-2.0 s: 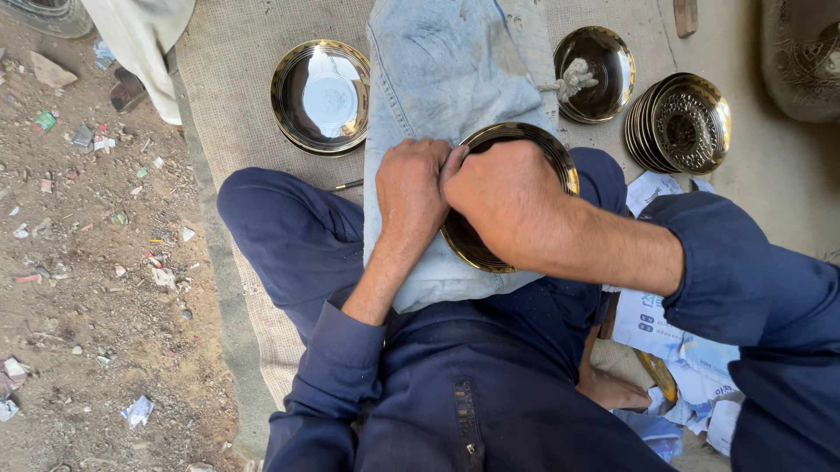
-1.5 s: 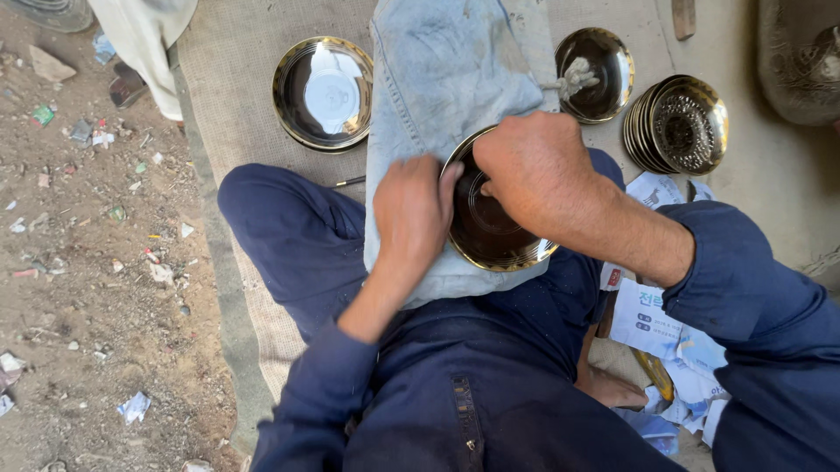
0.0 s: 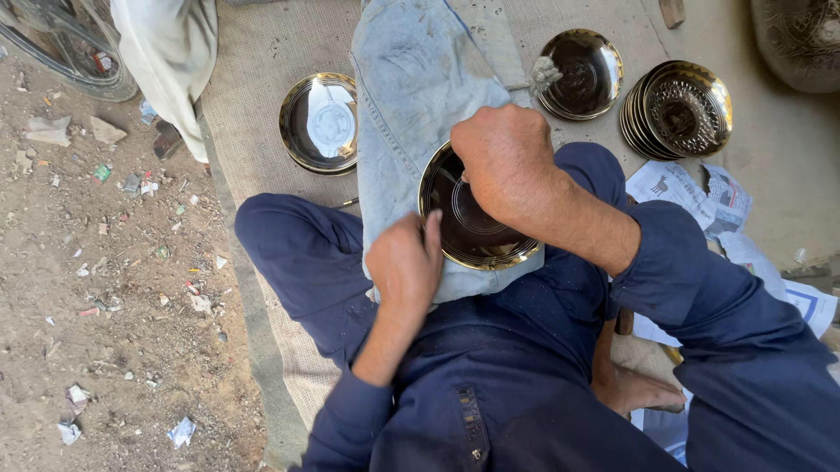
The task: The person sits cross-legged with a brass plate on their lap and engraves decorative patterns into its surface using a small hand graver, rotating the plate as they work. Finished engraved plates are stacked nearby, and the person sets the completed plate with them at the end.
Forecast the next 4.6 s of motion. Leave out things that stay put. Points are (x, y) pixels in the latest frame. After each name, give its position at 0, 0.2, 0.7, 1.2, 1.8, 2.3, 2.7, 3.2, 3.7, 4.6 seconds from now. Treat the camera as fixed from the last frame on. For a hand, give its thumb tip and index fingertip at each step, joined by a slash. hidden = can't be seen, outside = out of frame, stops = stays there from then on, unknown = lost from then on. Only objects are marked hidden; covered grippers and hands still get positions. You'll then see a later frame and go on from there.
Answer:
dark brass plate with gold rim: (482, 203) (486, 203) (489, 202) (487, 198) (290, 136) (329, 112) stops
dark brass plate with gold rim: (579, 73) (579, 73) (579, 73) (579, 73) (579, 73) (579, 73) (585, 77) (536, 137) (498, 172) (510, 188)
two-pronged metal engraving divider: hidden (454, 177) (457, 175) (507, 181) (594, 197) (552, 100) (555, 98) (599, 120) (520, 263) (561, 196)
left hand: (436, 213)/(421, 234) (435, 162)/(419, 182) (439, 172)/(423, 190) (448, 219)/(430, 247) (300, 177)/(322, 193) (374, 180)/(363, 180) (385, 203)/(376, 207) (368, 203)/(358, 193) (366, 212)/(360, 199) (530, 214)/(476, 139)
right hand: (473, 170)/(479, 154) (476, 170)/(480, 156) (477, 162)/(480, 151) (505, 176)/(523, 158) (576, 205)/(590, 208) (560, 112)/(571, 83) (571, 108)/(573, 98) (570, 123)/(572, 135) (529, 229)/(528, 225) (582, 209)/(570, 172)

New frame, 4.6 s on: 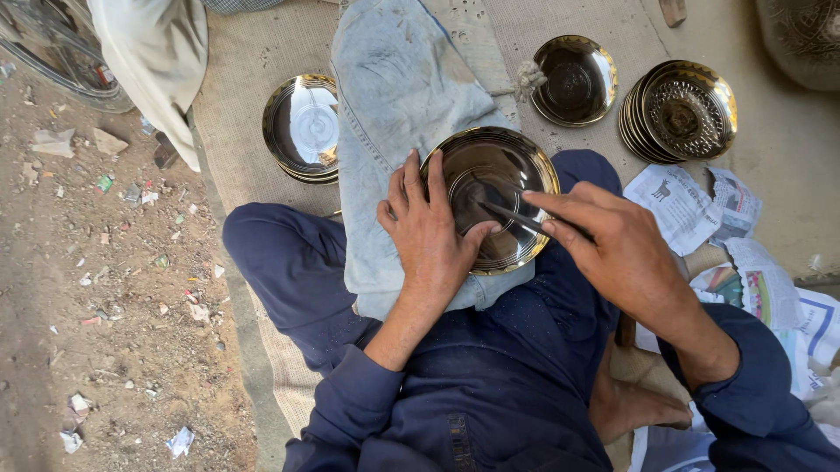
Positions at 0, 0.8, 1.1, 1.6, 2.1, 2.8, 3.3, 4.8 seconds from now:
dark brass plate with gold rim: (490, 199) (491, 198) (489, 198) (488, 200) (474, 201) (471, 210) (470, 210) (482, 219)
two-pronged metal engraving divider: (522, 214) (516, 204) (508, 200) (471, 192) (437, 184) (443, 200) hidden (482, 184)
left hand: (498, 230)/(436, 154) (491, 217)/(439, 152) (486, 218)/(433, 151) (424, 168)/(413, 180) (425, 230)/(412, 252) (421, 181)/(403, 195) (422, 207)/(403, 224) (434, 243)/(414, 265)
right hand: (545, 227)/(531, 188) (525, 230)/(513, 186) (514, 226)/(508, 180) (478, 237)/(473, 226) (454, 185)/(470, 170) (452, 193)/(465, 175) (457, 185)/(466, 166) (478, 175)/(504, 153)

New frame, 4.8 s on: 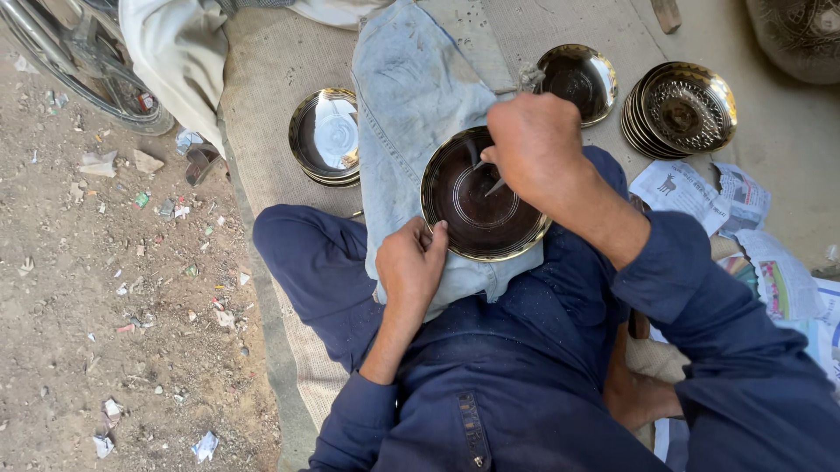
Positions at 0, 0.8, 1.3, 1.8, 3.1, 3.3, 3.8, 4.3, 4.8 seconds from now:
dark brass plate with gold rim: (486, 194) (319, 145) (328, 125) stops
dark brass plate with gold rim: (575, 85) (575, 85) (575, 85) (575, 73) (508, 175) stops
two-pronged metal engraving divider: (486, 167) (590, 163) (532, 110) (578, 97) (549, 169) (541, 167) (534, 169) (509, 161) hidden
left hand: (444, 223)/(427, 245) (306, 170)/(322, 189) (365, 187)/(360, 184) (363, 191)/(362, 185) (510, 186)/(443, 123) (507, 181)/(441, 122) (503, 183)/(440, 125) (501, 183)/(442, 124) (442, 167)/(434, 175)
right hand: (482, 159)/(504, 137) (571, 165)/(586, 177) (542, 119)/(553, 111) (573, 90)/(581, 94) (554, 195)/(555, 155) (543, 192)/(541, 152) (539, 195)/(534, 157) (522, 185)/(513, 157) (509, 204)/(507, 194)

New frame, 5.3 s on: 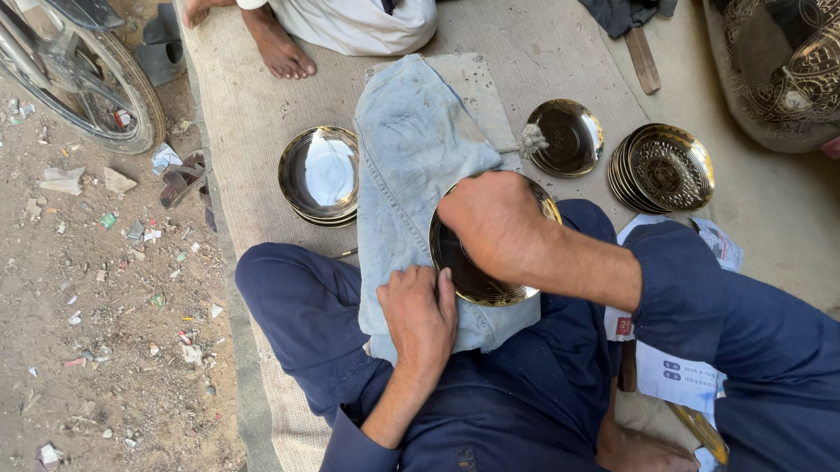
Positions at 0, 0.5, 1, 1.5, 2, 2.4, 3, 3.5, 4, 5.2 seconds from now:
dark brass plate with gold rim: (496, 239) (498, 246) (499, 249) (499, 246) (497, 240) (497, 242) (499, 241) (502, 239) (504, 241) (325, 193)
two-pronged metal engraving divider: hidden hidden hidden (468, 219) (464, 214) hidden hidden hidden hidden (585, 159)
left hand: (447, 272)/(437, 286) (441, 243)/(433, 258) (448, 225)/(434, 237) (451, 212)/(434, 223) (450, 211)/(434, 222) (447, 264)/(435, 283) (449, 265)/(438, 286) (451, 267)/(439, 286) (448, 257)/(435, 278) (306, 214)/(311, 234)
right hand: (472, 232)/(471, 226) (474, 226)/(490, 207) (479, 227)/(496, 209) (482, 218)/(499, 205) (479, 212)/(491, 202) (482, 212)/(489, 202) (478, 211)/(493, 200) (481, 210)/(498, 197) (485, 210)/(508, 198) (576, 165)/(575, 159)

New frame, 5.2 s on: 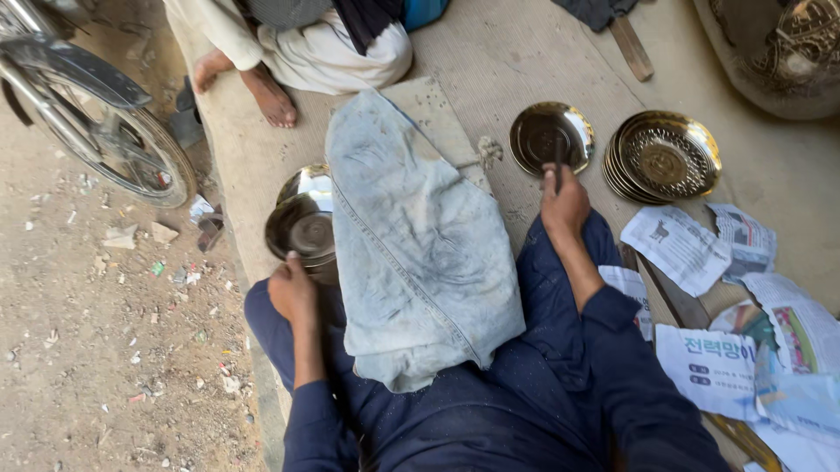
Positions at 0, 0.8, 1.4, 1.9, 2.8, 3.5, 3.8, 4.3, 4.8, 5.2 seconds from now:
dark brass plate with gold rim: (304, 231) (305, 210) stops
dark brass plate with gold rim: (551, 140) (557, 156) (466, 268) (470, 270) (463, 273) (461, 273) (459, 275) (456, 281) stops
two-pronged metal engraving divider: (558, 164) (607, 192) (512, 319) (503, 278) (470, 270) hidden hidden hidden hidden (417, 265)
left hand: (292, 252)/(301, 270) (336, 260)/(332, 261) (327, 282)/(324, 279) (473, 284)/(397, 232) (446, 280)/(397, 237) (398, 266)/(393, 278) (401, 291)/(395, 310) (404, 304)/(399, 322) (407, 308)/(400, 328) (398, 269)/(389, 287)
right hand: (548, 171)/(549, 166) (587, 173)/(591, 181) (504, 320)/(495, 297) (508, 298)/(498, 255) (481, 285)/(470, 256) (430, 286)/(432, 282) (427, 269)/(426, 263) (425, 267)/(434, 246) (439, 252)/(438, 242) (439, 249)/(436, 239)

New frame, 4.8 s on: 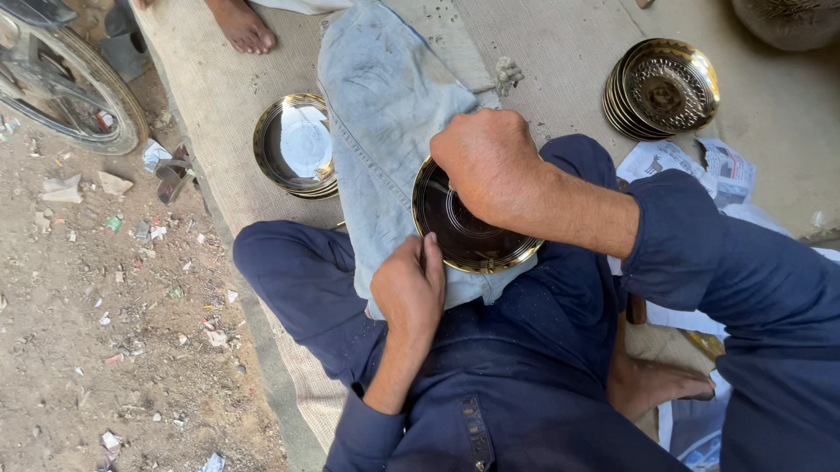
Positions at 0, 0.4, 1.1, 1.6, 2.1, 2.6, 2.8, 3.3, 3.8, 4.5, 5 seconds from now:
two-pronged metal engraving divider: hidden (443, 188) (440, 184) hidden hidden hidden hidden (442, 171) hidden hidden hidden
left hand: (433, 233)/(424, 254) (423, 193)/(412, 213) (432, 232)/(422, 254) (432, 237)/(421, 257) (427, 241)/(418, 262) (420, 207)/(407, 230) (428, 246)/(416, 272) (411, 180)/(403, 181) (491, 210)/(488, 189) (492, 191)/(483, 185) (496, 211)/(482, 190)
right hand: (467, 173)/(466, 162) (466, 170)/(463, 159) (471, 171)/(464, 164) (471, 167)/(465, 158) (463, 167)/(459, 158) (469, 162)/(463, 155) (468, 173)/(471, 163) (464, 179)/(469, 172) (460, 198)/(459, 180) (450, 172)/(457, 172) (466, 203)/(473, 181)

